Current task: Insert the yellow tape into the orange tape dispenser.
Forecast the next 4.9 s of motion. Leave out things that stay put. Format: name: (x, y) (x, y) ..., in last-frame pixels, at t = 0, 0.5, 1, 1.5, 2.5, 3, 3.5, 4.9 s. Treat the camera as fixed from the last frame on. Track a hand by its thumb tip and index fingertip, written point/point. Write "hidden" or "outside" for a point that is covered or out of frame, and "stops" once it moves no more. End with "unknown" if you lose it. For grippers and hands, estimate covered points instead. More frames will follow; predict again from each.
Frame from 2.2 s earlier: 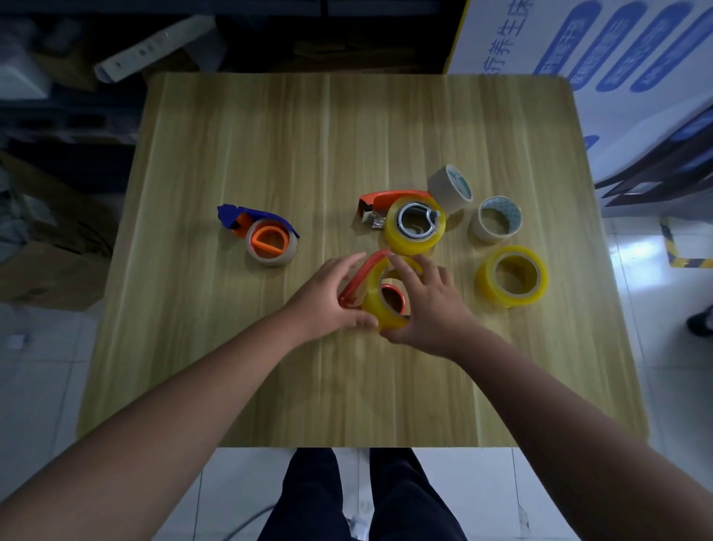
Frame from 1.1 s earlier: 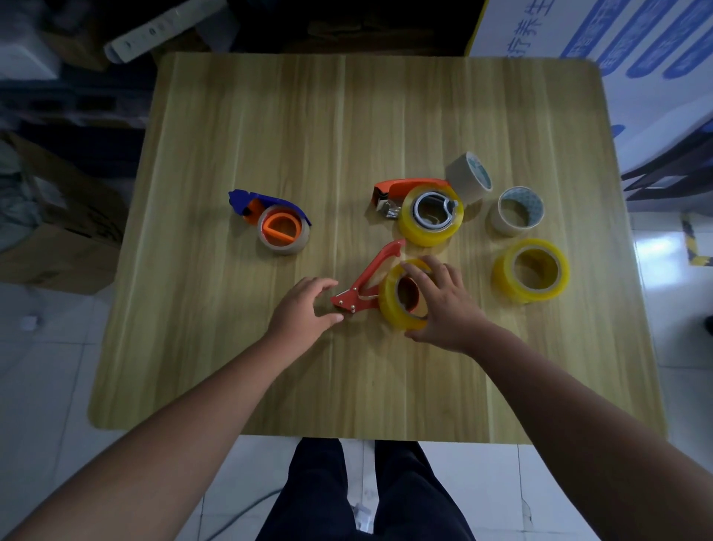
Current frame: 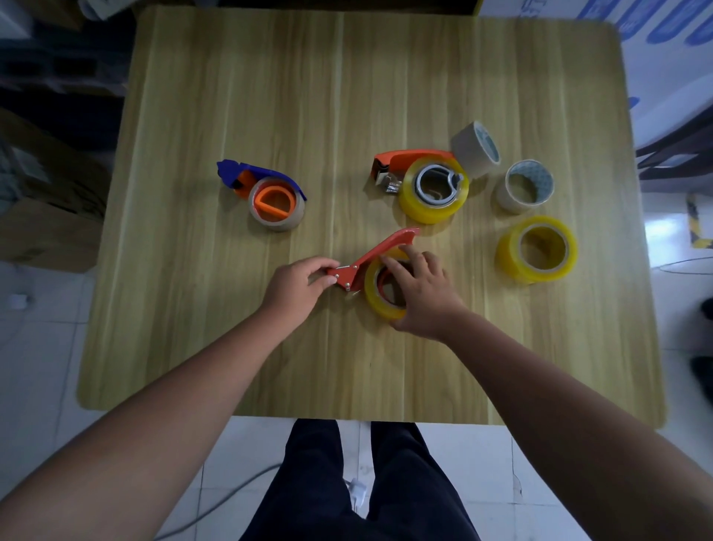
left hand: (333, 278)/(336, 262) (356, 302)/(337, 294) (343, 291)/(339, 287) (325, 280)/(323, 280) (343, 297)/(330, 286) (331, 279)/(323, 280) (327, 283)/(319, 283) (301, 266)/(298, 248)
right hand: (389, 324)/(386, 253) (381, 320)/(385, 251) (376, 327)/(380, 249) (377, 314)/(380, 234) (382, 321)/(380, 240) (383, 320)/(381, 240) (381, 321)/(380, 240) (379, 320)/(396, 240)

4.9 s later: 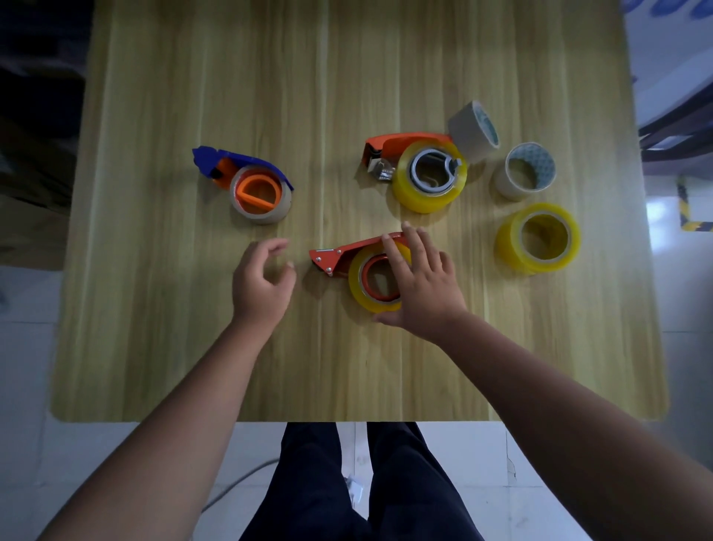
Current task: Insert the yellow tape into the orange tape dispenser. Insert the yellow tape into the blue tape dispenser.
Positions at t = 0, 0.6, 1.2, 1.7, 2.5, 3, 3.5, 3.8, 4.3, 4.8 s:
red-orange metal tape dispenser: (351, 255) (361, 261) (374, 244) (404, 193) stops
yellow tape roll: (381, 278) (391, 282) (405, 265) (430, 218) (438, 215) stops
blue and orange tape dispenser: (237, 171) (237, 171) (237, 171) (237, 171) (237, 171) (237, 171) (237, 171) (242, 171) (268, 219) (361, 274)
thin clear tape roll with red core: (261, 195) (261, 195) (261, 195) (261, 195) (261, 195) (261, 195) (261, 195) (262, 196) (291, 238) (380, 292)
thin whitish tape roll: (475, 132) (475, 132) (475, 132) (475, 132) (500, 104) (592, 171) stops
left hand: (289, 263)/(286, 243) (334, 277)/(336, 246) (329, 271)/(335, 227) (342, 251)/(348, 210) (334, 281)/(338, 237) (334, 286)/(339, 238) (263, 235)/(258, 212) (228, 160)/(228, 124) (259, 210)/(263, 205) (352, 259)/(353, 254)
right hand: (375, 317)/(391, 233) (386, 327)/(393, 237) (398, 304)/(406, 224) (419, 255)/(437, 172) (507, 114)/(502, 116) (592, 185)/(582, 184) (562, 233)/(568, 218) (528, 275)/(529, 267) (428, 296)/(427, 278) (364, 311)/(396, 261)

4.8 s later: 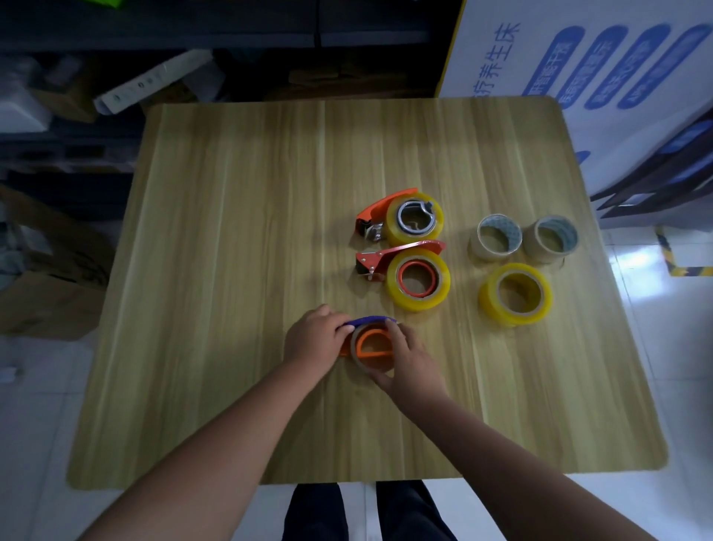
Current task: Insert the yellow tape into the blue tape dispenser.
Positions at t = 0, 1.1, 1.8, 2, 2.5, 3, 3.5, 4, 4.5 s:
yellow tape roll: (516, 294) (516, 294) (516, 294) (516, 295) (510, 300) (469, 306) (411, 282) (413, 292) (409, 312)
blue and orange tape dispenser: (356, 332) (354, 344) (365, 344) (363, 344) (369, 345) (361, 349) stops
thin clear tape roll with red core: (375, 348) (418, 340) (522, 361) stops
left hand: (349, 319)/(351, 315) (340, 347)/(341, 334) (334, 341)/(337, 328) (325, 339)/(327, 330) (334, 338)/(343, 337) (448, 348)/(433, 298) (409, 309)/(407, 285) (386, 302)/(379, 247) (364, 300)/(368, 294)
right hand: (362, 367)/(388, 320) (403, 360)/(424, 307) (498, 313)/(513, 289) (502, 309)/(503, 306) (486, 313)/(495, 316) (483, 282)/(477, 298) (403, 342)/(409, 304) (410, 336)/(411, 317) (424, 361)/(414, 346)

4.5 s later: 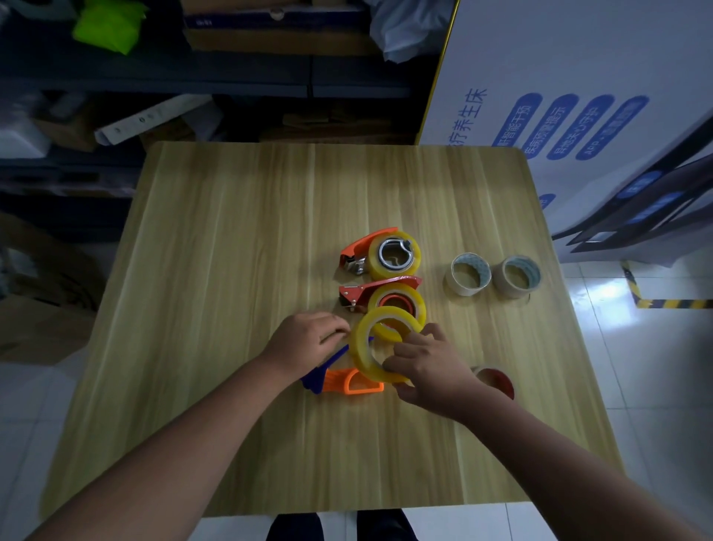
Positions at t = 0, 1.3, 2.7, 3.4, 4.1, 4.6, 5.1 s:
yellow tape roll: (385, 344) (391, 375) (364, 383) (356, 371) (352, 364) (364, 360) (366, 360)
blue and orange tape dispenser: (332, 375) (342, 378) (332, 369) (328, 363) (323, 352) (328, 354) (329, 355)
left hand: (344, 333)/(348, 327) (319, 372)/(319, 381) (305, 410)/(303, 414) (304, 385)/(297, 389) (298, 364)/(292, 367) (305, 368)/(300, 368) (305, 373)/(301, 369)
right hand: (399, 391)/(390, 376) (386, 424)/(394, 409) (379, 417)/(363, 394) (339, 402)/(332, 335) (336, 385)/(332, 325) (326, 374)/(323, 352) (328, 368)/(330, 353)

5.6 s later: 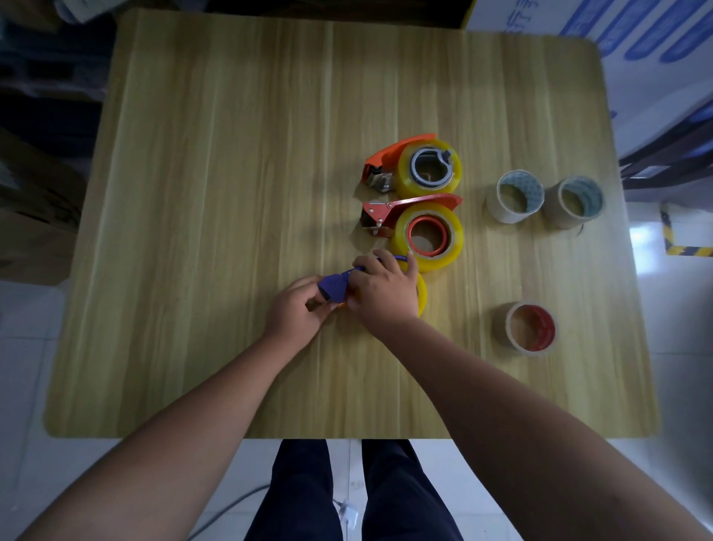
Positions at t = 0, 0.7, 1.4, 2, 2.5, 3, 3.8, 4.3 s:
yellow tape roll: (392, 291) (393, 292) (394, 293) (387, 300) (390, 302) (397, 311) (425, 309) (425, 309)
blue and orange tape dispenser: (348, 283) (348, 285) (349, 288) (354, 287) (359, 284) (367, 293) (394, 289) (394, 289)
thin clear tape roll with red core: (528, 328) (528, 328) (528, 328) (528, 328) (528, 328) (528, 328) (539, 317) (566, 247)
left hand: (334, 305)/(330, 292) (329, 300)/(326, 305) (323, 310)/(321, 306) (314, 306)/(310, 303) (344, 304)/(355, 269) (353, 302)/(368, 272) (372, 280)/(371, 265) (399, 270)/(395, 254)
right hand: (349, 293)/(349, 281) (349, 297)/(350, 287) (351, 302)/(351, 297) (378, 323)/(382, 254) (401, 338)/(420, 252) (399, 347)/(411, 263) (516, 323)/(528, 283) (548, 258)/(554, 233)

